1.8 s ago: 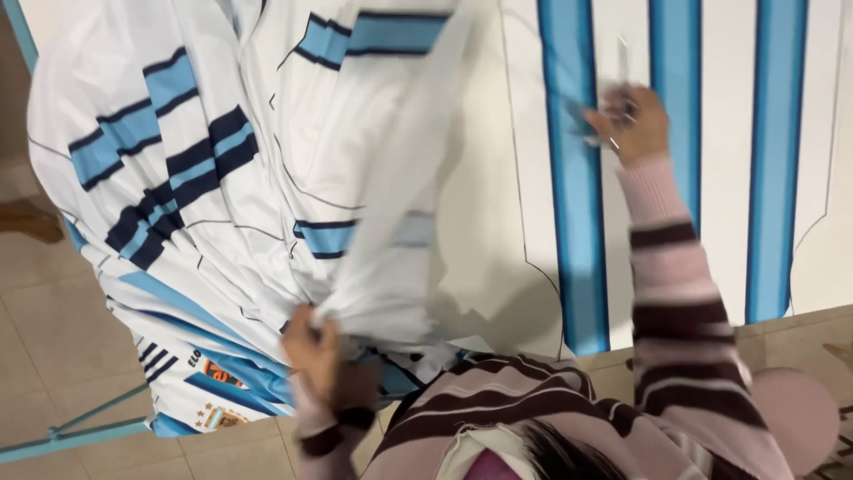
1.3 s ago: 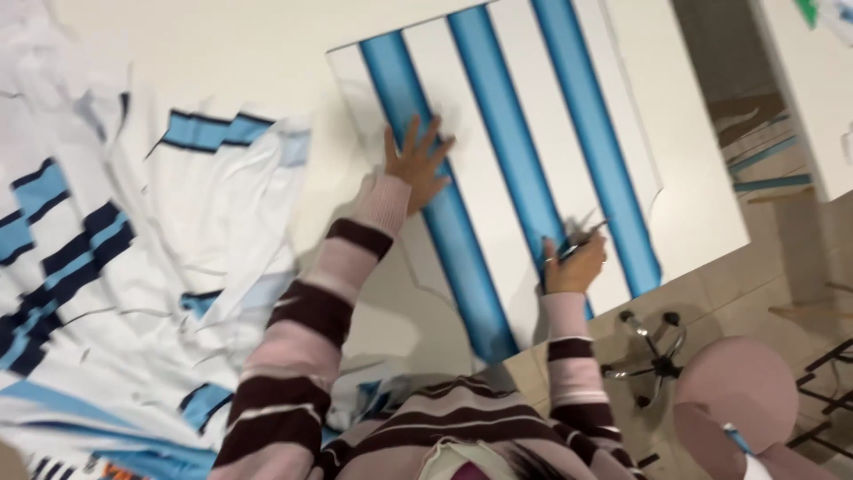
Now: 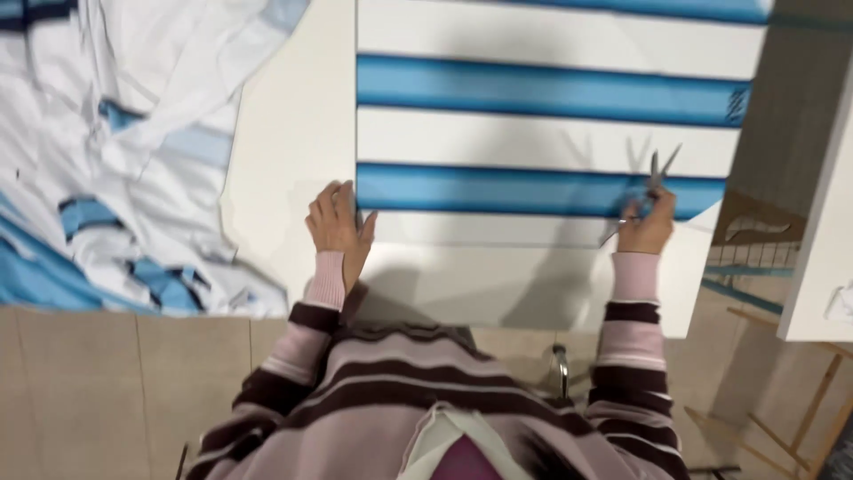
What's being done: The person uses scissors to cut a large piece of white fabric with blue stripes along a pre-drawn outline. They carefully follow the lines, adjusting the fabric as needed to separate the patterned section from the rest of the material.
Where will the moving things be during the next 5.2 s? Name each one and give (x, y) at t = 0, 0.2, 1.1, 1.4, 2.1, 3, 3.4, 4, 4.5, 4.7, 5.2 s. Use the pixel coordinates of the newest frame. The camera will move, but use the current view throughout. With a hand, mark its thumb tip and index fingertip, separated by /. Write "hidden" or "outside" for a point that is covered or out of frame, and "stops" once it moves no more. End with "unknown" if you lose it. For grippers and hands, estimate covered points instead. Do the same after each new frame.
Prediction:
metal scissors: (650, 189) (541, 243) (440, 261) (440, 265) (441, 255) (443, 252) (447, 237) (449, 231) (451, 218) (452, 218) (454, 200)
blue and white striped shirt panel: (546, 93) (561, 95) (573, 159) (563, 157) (564, 151) (549, 138) (554, 113) stops
left hand: (371, 214)/(349, 178) (385, 216)/(375, 201) (431, 227)/(432, 231) (431, 228)/(431, 232) (430, 229)/(430, 233) (429, 230)/(429, 233) (428, 233)/(428, 236) stops
right hand: (641, 201)/(655, 188) (536, 243)/(533, 237) (424, 282)/(428, 286) (421, 286)/(431, 290) (423, 270)/(430, 277) (423, 269)/(434, 280) (428, 251)/(434, 264) (428, 252)/(439, 266) (432, 235)/(438, 251) (431, 238)/(441, 253) (434, 216)/(439, 233)

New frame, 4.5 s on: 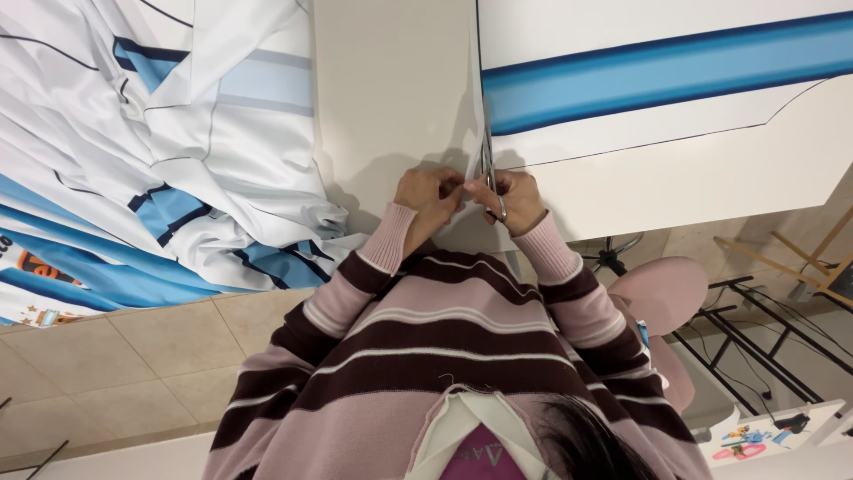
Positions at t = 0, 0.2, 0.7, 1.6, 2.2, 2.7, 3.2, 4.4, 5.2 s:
metal scissors: (489, 160) (490, 159) (493, 139) (502, 116) (506, 103) (507, 94) (511, 65) (514, 38) (519, 13)
thin white fabric strip: (473, 151) (474, 149) (478, 150) (482, 135) (485, 130) (486, 126) (486, 131) (488, 115) (493, 115)
left hand: (463, 185)/(462, 189) (464, 185)/(462, 191) (462, 190)/(464, 192) (468, 192)/(467, 196) (470, 193)/(468, 195) (471, 193)/(470, 195) (471, 196)/(470, 199) (474, 198)/(472, 199) (475, 200)/(475, 203)
right hand: (468, 184)/(475, 199) (467, 187)/(479, 201) (471, 164)/(476, 180) (479, 142)/(484, 163) (483, 132)/(493, 157) (482, 125)/(493, 145) (484, 94)/(494, 124) (488, 64)/(501, 99) (494, 37)/(507, 79)

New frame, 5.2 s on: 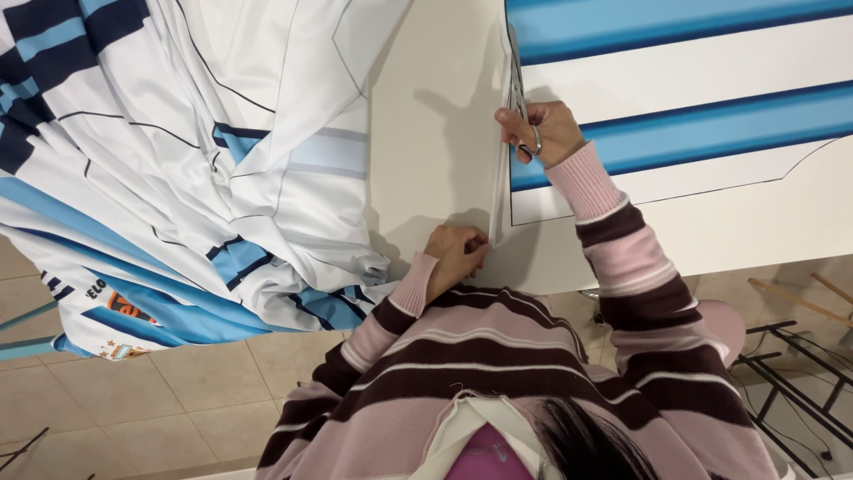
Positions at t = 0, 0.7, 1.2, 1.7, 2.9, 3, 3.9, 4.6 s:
metal scissors: (517, 91) (606, 153) (583, 255) (491, 210) (489, 178) (488, 175) (489, 152) (491, 139)
blue and white striped shirt panel: (677, 77) (677, 77) (648, 109) (651, 79) stops
thin white fabric strip: (500, 171) (430, 123) (440, 128) (454, 160) (465, 166) (464, 165) (468, 160) (473, 164)
left hand: (487, 247)/(487, 248) (381, 197)/(366, 175) (450, 166)/(442, 130) (458, 178)/(452, 174) (464, 184)/(458, 178) (465, 185)/(458, 178) (463, 186)/(458, 181) (469, 196)/(465, 188)
right hand: (497, 111)/(510, 143) (556, 173)/(611, 140) (545, 261)/(598, 225) (486, 234)/(487, 237) (475, 206)/(488, 217) (476, 203)/(488, 216) (474, 182)/(489, 197) (474, 167)/(485, 181)

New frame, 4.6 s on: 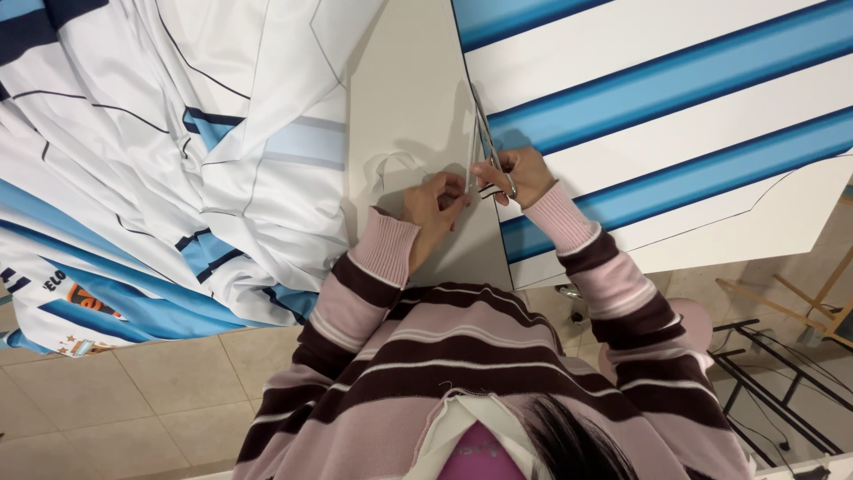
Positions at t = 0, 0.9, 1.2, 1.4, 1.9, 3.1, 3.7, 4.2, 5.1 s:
metal scissors: (489, 141) (490, 122) (490, 120) (493, 107) (493, 102) (489, 77) (491, 64) (492, 41) (491, 19)
thin white fabric strip: (472, 167) (473, 164) (473, 164) (476, 163) (475, 162) (474, 157) (475, 154) (477, 152) (478, 147)
right hand: (472, 169)/(482, 183) (471, 153)/(488, 168) (472, 155)/(492, 171) (474, 133)/(484, 154) (472, 130)/(487, 151) (470, 107)/(488, 129) (472, 92)/(490, 115) (469, 64)/(483, 89) (466, 47)/(486, 74)

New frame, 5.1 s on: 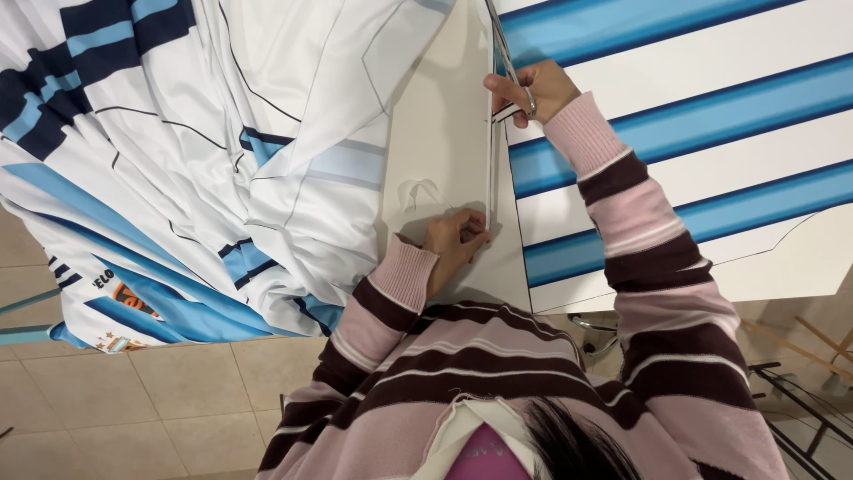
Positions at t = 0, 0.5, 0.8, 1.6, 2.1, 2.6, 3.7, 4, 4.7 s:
metal scissors: (507, 59) (509, 47) (509, 39) (508, 36) (509, 24) (614, 114) (738, 96) outside (709, 204)
blue and white striped shirt panel: (680, 123) (680, 123) (680, 123) (680, 123) (680, 123) (680, 123) (649, 123) (612, 49) (606, 63)
thin white fabric strip: (492, 173) (493, 169) (493, 165) (491, 165) (492, 162) (361, 125) (361, 185) stops
left hand: (488, 236)/(483, 228) (487, 238)/(482, 227) (489, 240)/(483, 229) (489, 244)/(482, 235) (491, 246)/(485, 238) (285, 161)/(269, 142) (603, 69)/(621, 18) outside (457, 227)/(434, 196)
right hand: (482, 83)/(501, 107) (484, 70)/(501, 96) (486, 61)/(503, 88) (483, 60)/(508, 85) (485, 48)/(502, 76) (574, 123)/(600, 106) (702, 111)/(764, 97) outside (686, 216)/(723, 202)

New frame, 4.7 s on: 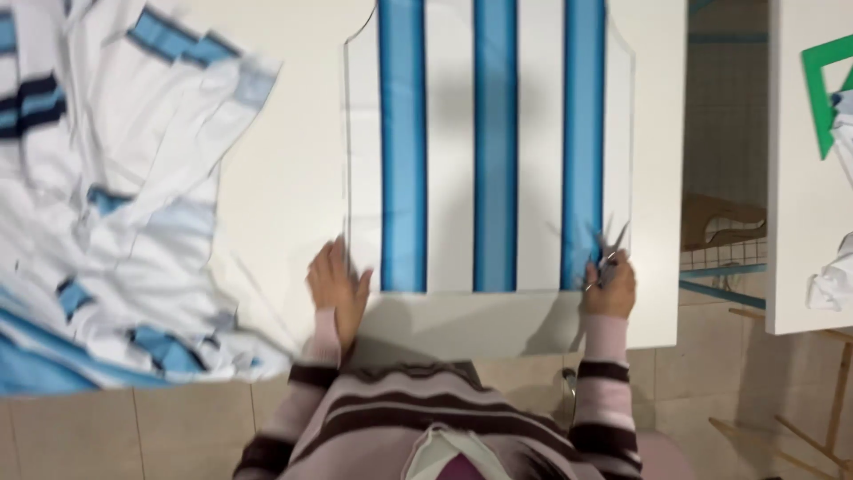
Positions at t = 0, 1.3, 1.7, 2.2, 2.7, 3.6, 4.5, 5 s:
metal scissors: (608, 253) (436, 318) (436, 320) (436, 307) (438, 307) (439, 288) (442, 273) (443, 270)
blue and white striped shirt panel: (493, 127) (548, 222) (547, 220) (549, 220) (547, 218) (556, 214) stops
left hand: (368, 270)/(343, 238) (423, 281)/(421, 286) (422, 279)/(421, 285) (423, 282)/(423, 287) (423, 278)/(423, 284) (421, 284)/(421, 283) stops
right hand: (591, 266)/(619, 252) (426, 341)/(431, 345) (421, 341)/(430, 345) (420, 324)/(427, 334) (421, 325)/(433, 333) (422, 308)/(433, 316) (426, 290)/(434, 305) (429, 289)/(438, 303)

